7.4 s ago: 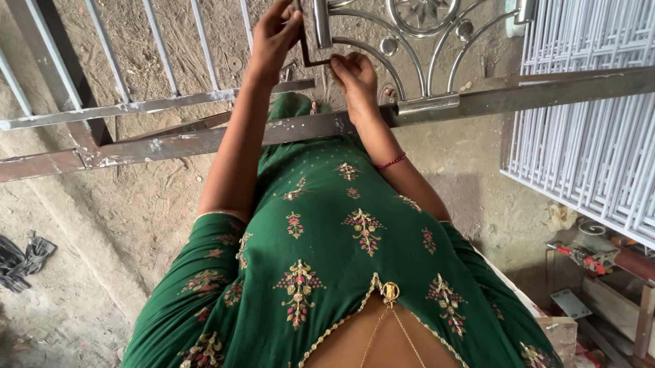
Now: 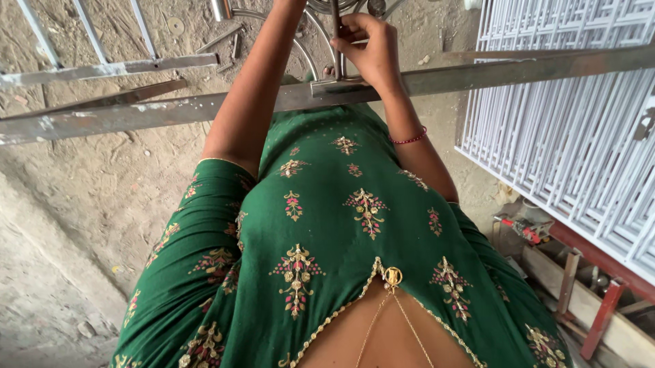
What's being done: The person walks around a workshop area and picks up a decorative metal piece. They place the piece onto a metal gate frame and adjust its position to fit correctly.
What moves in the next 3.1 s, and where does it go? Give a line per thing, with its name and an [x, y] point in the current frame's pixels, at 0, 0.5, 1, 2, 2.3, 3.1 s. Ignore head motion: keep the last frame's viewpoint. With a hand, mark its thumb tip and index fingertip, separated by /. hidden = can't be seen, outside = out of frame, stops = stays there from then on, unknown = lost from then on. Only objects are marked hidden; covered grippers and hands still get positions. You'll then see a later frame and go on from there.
dark L-shaped metal bar: [336, 22] [333, 16] [333, 13] [336, 15] [344, 14] outside
right hand: [334, 39]/[340, 20] [328, 33]/[342, 16] [347, 14]/[353, 4] [349, 11]/[341, 1] outside unknown

